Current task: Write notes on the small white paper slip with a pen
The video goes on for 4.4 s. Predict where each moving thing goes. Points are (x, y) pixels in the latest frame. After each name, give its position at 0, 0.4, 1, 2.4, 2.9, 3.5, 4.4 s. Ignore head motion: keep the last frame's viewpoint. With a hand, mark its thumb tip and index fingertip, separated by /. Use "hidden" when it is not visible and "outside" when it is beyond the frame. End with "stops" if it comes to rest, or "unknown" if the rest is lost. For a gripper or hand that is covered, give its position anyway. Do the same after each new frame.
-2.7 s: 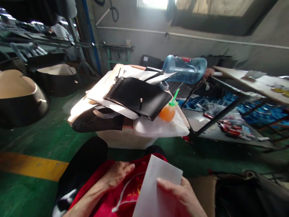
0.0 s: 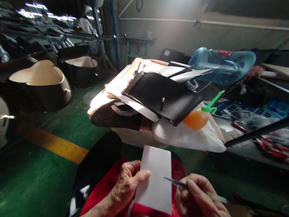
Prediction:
thin black and white pen: hidden (192, 176) (176, 164) (176, 171) (176, 171) (175, 175) (181, 188)

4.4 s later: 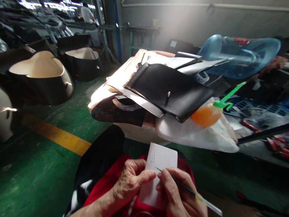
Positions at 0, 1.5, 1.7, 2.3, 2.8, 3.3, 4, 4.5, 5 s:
thin black and white pen: (189, 191) (183, 188) (182, 188) (180, 185) (180, 185) (181, 187) (184, 186) (183, 183) (183, 183)
left hand: (156, 172)/(155, 175) (153, 173)/(159, 170) (153, 174)/(159, 171) (153, 173)/(158, 171) (152, 172)/(157, 170) (153, 172)/(158, 172) (153, 174)/(156, 177) (153, 174)/(156, 177) (153, 173)/(157, 174)
right hand: (165, 170)/(164, 172) (162, 168)/(160, 170) (162, 168)/(160, 169) (162, 167)/(159, 168) (161, 167)/(158, 169) (162, 169)/(161, 170) (164, 169)/(161, 172) (165, 167)/(162, 170) (165, 166)/(161, 169)

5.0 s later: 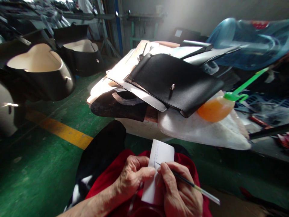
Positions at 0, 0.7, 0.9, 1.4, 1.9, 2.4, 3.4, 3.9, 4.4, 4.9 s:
small white paper slip: (158, 172) (158, 172) (158, 172) (159, 172) (159, 173) (160, 173) (159, 167) (158, 167) (152, 167) (151, 167)
thin black and white pen: (187, 182) (192, 185) (191, 186) (191, 185) (191, 186) (192, 185) (201, 187) (192, 185) (184, 182) (183, 181)
left hand: (155, 170)/(160, 171) (155, 170)/(160, 170) (155, 170)/(161, 168) (156, 170)/(162, 167) (156, 170)/(161, 166) (157, 171)/(163, 167) (150, 162)/(156, 163) (146, 160)/(150, 163) (140, 147)/(145, 150) (139, 147)/(144, 148)
right hand: (168, 164)/(163, 167) (170, 164)/(167, 168) (170, 165)/(168, 168) (169, 165)/(166, 167) (169, 165)/(167, 169) (169, 165)/(167, 168) (191, 158)/(189, 157) (170, 161)/(178, 161) (163, 160)/(172, 160) (162, 160)/(170, 160)

